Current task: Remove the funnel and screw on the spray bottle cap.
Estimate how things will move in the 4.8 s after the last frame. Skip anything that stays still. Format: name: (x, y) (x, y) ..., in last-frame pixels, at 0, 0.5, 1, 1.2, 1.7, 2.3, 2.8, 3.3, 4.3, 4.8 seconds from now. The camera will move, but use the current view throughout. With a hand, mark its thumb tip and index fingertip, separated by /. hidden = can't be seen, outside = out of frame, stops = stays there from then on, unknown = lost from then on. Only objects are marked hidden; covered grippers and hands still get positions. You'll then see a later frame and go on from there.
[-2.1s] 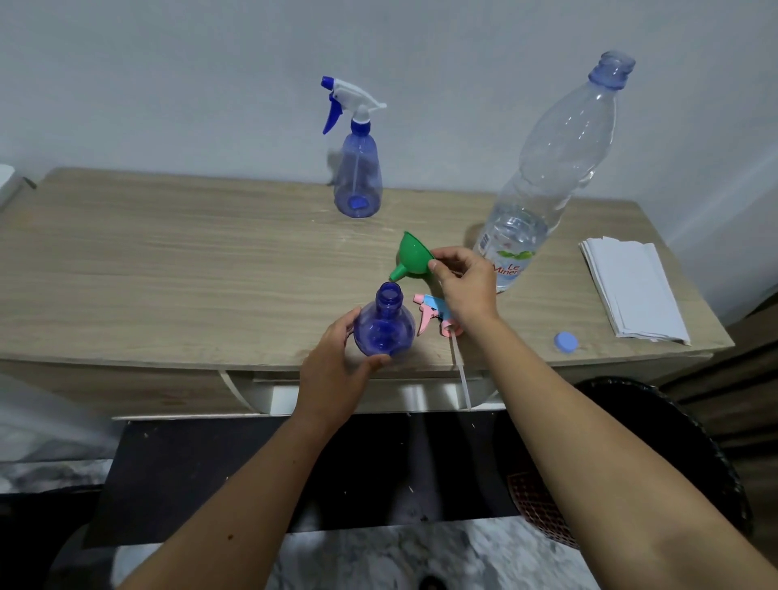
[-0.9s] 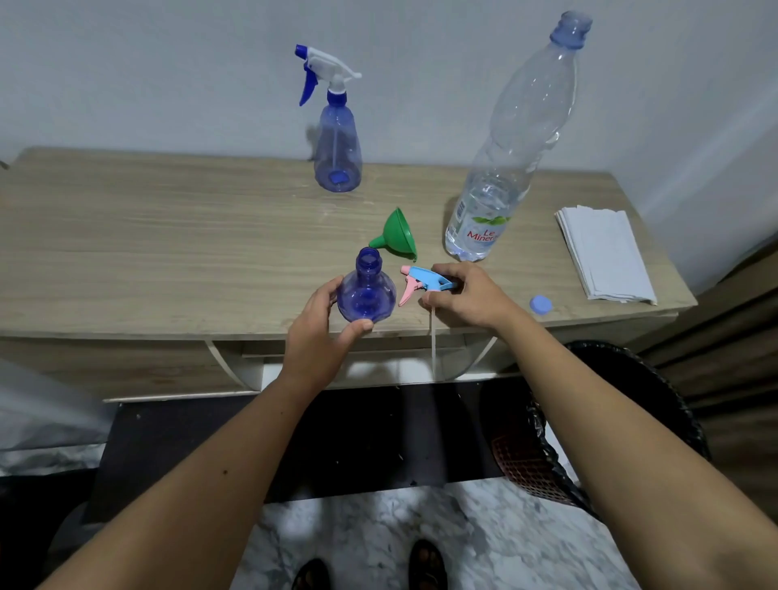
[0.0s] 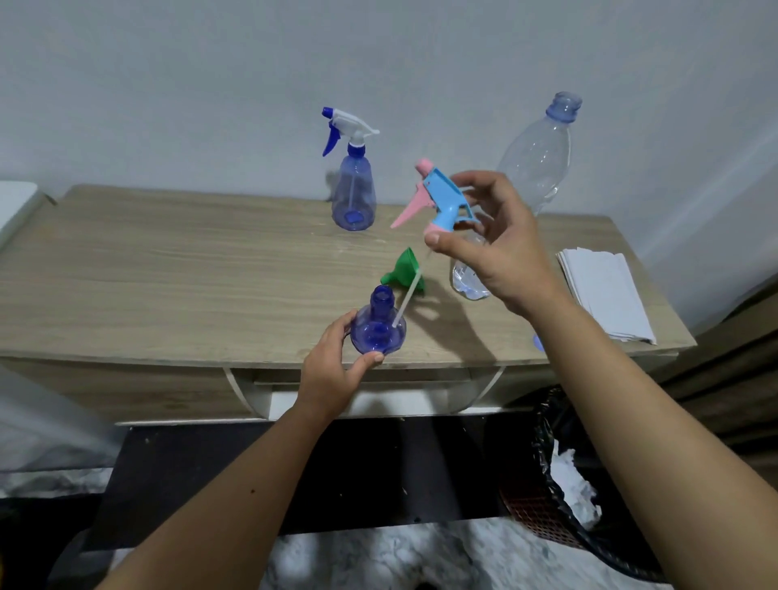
blue and pink spray head: (441, 198) (403, 226) (382, 277) (387, 273) (388, 271) (377, 275) (382, 276) (383, 272) (393, 272) (390, 270)
right hand: (431, 240)/(453, 194) (398, 257)/(410, 213) (381, 299)/(389, 269) (384, 293)/(387, 264) (379, 293)/(388, 270) (377, 302)/(383, 277) (381, 306)/(382, 289) (378, 308)/(382, 295) (380, 313)/(402, 296) (380, 307)/(394, 295)

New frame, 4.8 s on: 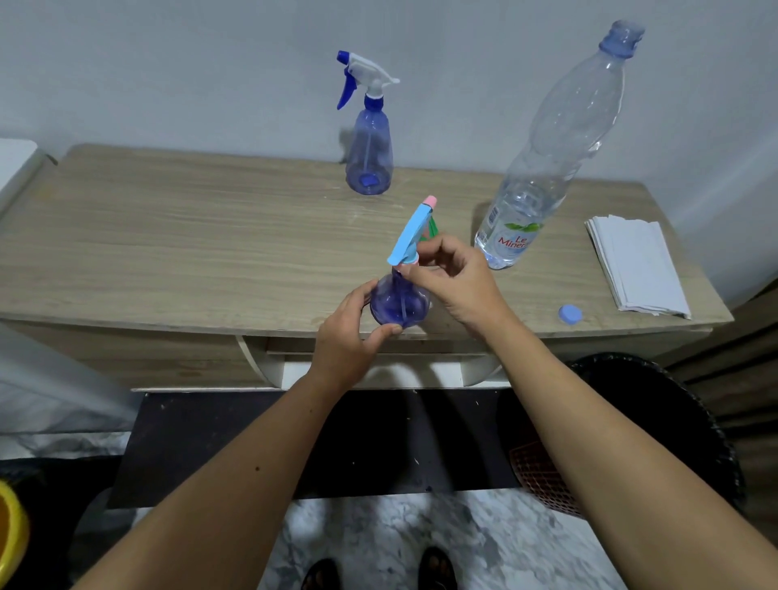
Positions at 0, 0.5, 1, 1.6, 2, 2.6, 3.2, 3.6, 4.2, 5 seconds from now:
round purple spray bottle body: (399, 300) (399, 301) (399, 302) (400, 300) (401, 300) (400, 300) (390, 300) (361, 312) (374, 342) (366, 338)
blue and pink spray head: (412, 234) (417, 236) (416, 238) (413, 236) (416, 236) (417, 237) (413, 236) (385, 217) (344, 249) (331, 244)
left hand: (402, 326)/(377, 284) (402, 325)/(377, 285) (402, 325)/(376, 285) (400, 324)/(376, 285) (401, 325)/(377, 285) (403, 326)/(376, 283) (301, 277)/(269, 244) stops
right hand: (401, 273)/(416, 260) (401, 279)/(421, 261) (400, 276)/(412, 258) (403, 269)/(406, 257) (402, 273)/(406, 256) (402, 278)/(416, 254) (394, 258)/(425, 229) (369, 241)/(371, 241) (357, 257)/(341, 282) (335, 259)/(335, 272)

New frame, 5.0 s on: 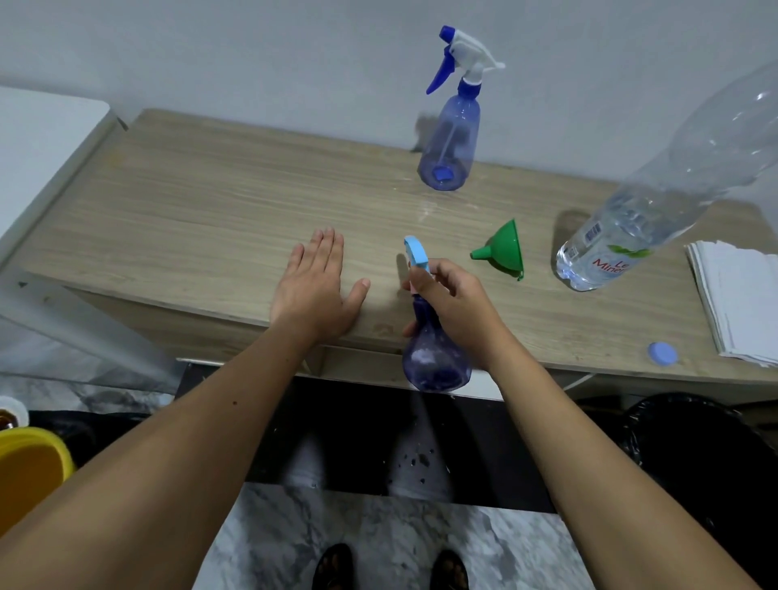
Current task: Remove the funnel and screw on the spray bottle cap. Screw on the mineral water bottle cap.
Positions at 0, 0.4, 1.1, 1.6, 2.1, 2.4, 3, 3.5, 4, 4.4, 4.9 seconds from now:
round purple spray bottle body: (435, 356) (435, 358) (443, 318) (402, 227) (376, 158) stops
blue and pink spray head: (417, 254) (423, 255) (446, 220) (413, 138) (378, 80) stops
left hand: (363, 280)/(333, 235) (362, 280)/(332, 236) (404, 318)/(386, 263) (418, 249)/(396, 195) (398, 180)/(372, 131) (394, 178)/(369, 131) (395, 172)/(371, 124) (386, 184)/(342, 134) (406, 243)/(382, 204) (503, 281)/(486, 243) (730, 220)/(654, 131)
right hand: (413, 267)/(411, 282) (416, 268)/(414, 288) (440, 260)/(451, 240) (415, 177)/(420, 160) (381, 108)/(387, 98) (377, 107)/(384, 99) (381, 104)/(389, 95) (400, 143)/(411, 125) (463, 222)/(469, 203) (598, 313)/(609, 299) (646, 362)/(676, 345)

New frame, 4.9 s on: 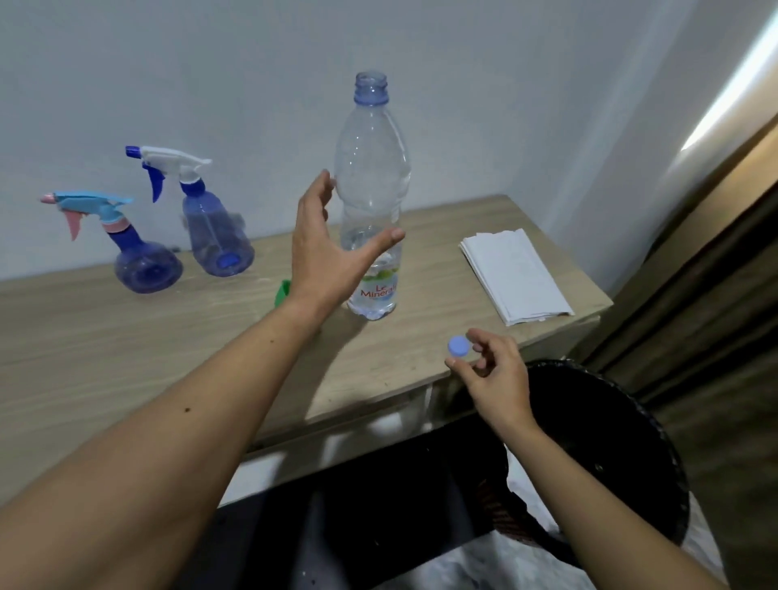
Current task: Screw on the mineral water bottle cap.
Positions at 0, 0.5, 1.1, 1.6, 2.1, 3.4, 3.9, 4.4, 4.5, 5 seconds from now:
green funnel: (283, 293) (283, 293) (283, 293) (283, 293) (283, 293) (283, 293) (293, 307) (285, 272) (290, 258) (303, 241)
large clear mineral water bottle: (372, 201) (374, 203) (375, 207) (370, 212) (371, 212) (360, 187) (378, 207) (369, 196) (363, 186) (337, 142)
small blue bottle cap: (458, 347) (465, 322) (376, 81) (366, 94) (370, 96) (376, 92) (396, 111) (379, 99) (371, 91) (342, 59)
left hand: (400, 232)/(330, 180) (405, 220)/(357, 190) (404, 226)/(360, 190) (399, 224)/(356, 192) (397, 229)/(361, 197) (385, 256)/(322, 192) (312, 330)/(279, 291) (303, 290)/(276, 258) (305, 279)/(278, 244) (306, 255)/(286, 223)
right hand: (449, 360)/(465, 335) (457, 329)/(466, 309) (382, 88)/(367, 62) (372, 88)/(353, 70) (364, 103)/(359, 75) (354, 136)/(393, 80) (355, 269)/(397, 223) (346, 252)/(388, 211) (341, 240)/(382, 202) (320, 195)/(355, 160)

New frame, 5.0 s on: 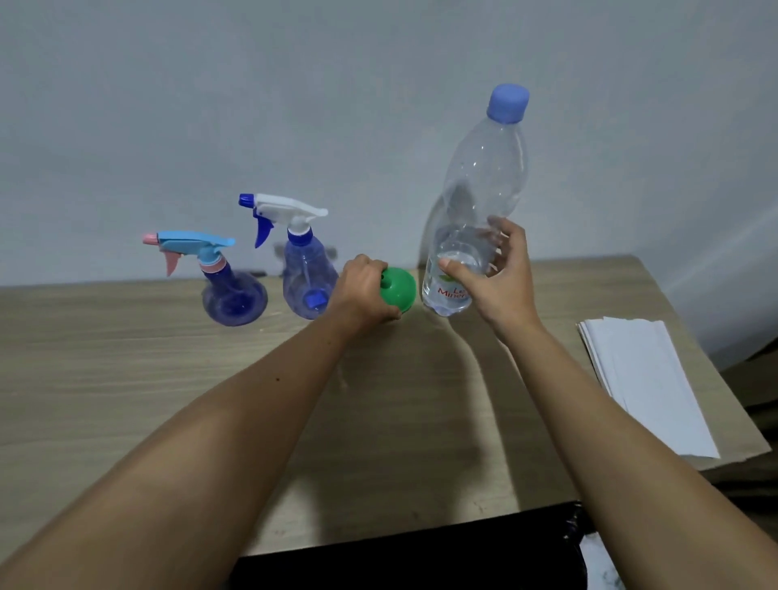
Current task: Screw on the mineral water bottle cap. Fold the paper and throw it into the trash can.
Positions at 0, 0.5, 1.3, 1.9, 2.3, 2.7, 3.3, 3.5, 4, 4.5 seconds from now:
large clear mineral water bottle: (474, 204) (469, 187) (453, 224) stops
small blue bottle cap: (508, 103) (507, 84) (474, 82) hidden hidden hidden hidden hidden hidden hidden
white paper tissue sheet: (649, 383) (649, 383) (649, 383) (662, 402) (662, 408) (679, 407) (659, 381) (562, 367) (363, 434) (335, 463)
left hand: (400, 311)/(382, 265) (399, 306)/(378, 266) (496, 356)/(492, 334) (673, 378)/(675, 367) (680, 381)/(678, 379) (691, 365)/(685, 367) (646, 345)/(618, 343) (531, 333)/(501, 333) (321, 400)/(311, 409) (291, 437)/(275, 441)
right hand: (441, 264)/(487, 222) (433, 254)/(479, 212) (580, 355)/(596, 344) (701, 440)/(710, 439) (721, 438)/(718, 437) (755, 428)/(750, 431) (713, 379)/(711, 378) (637, 358)/(636, 355) (427, 385)/(424, 384) (396, 422)/(395, 420)

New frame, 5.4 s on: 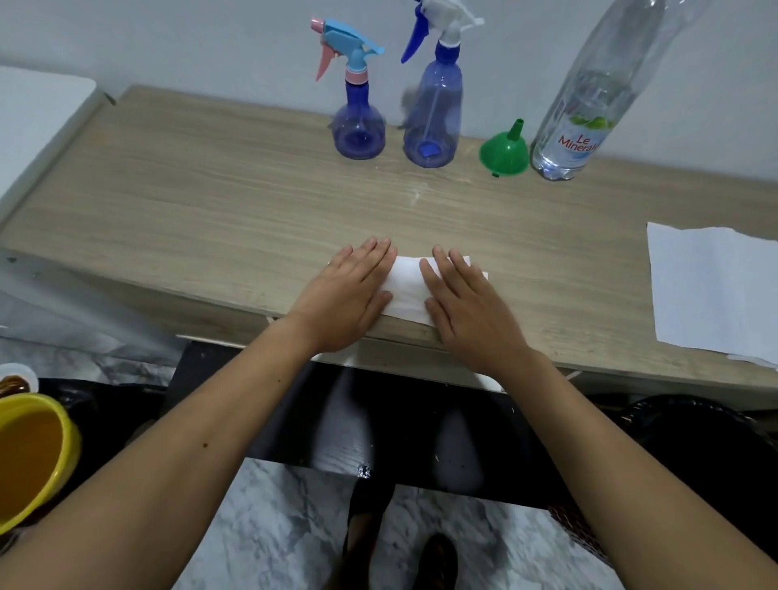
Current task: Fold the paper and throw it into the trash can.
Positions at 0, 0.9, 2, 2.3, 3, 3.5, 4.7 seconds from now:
white paper tissue sheet: (410, 287) (295, 223) (459, 218) (510, 243) (557, 331) (557, 353) (710, 536)
left hand: (386, 290)/(387, 251) (272, 223)/(276, 187) (441, 221)/(441, 188) (492, 244)/(494, 207) (539, 334)/(539, 290) (532, 357)/(543, 330) (675, 521)/(693, 495)
right hand: (432, 298)/(430, 266) (314, 227)/(309, 194) (480, 229)/(473, 200) (532, 256)/(527, 223) (587, 351)/(578, 313) (583, 377)/(578, 352) (745, 584)/(749, 568)

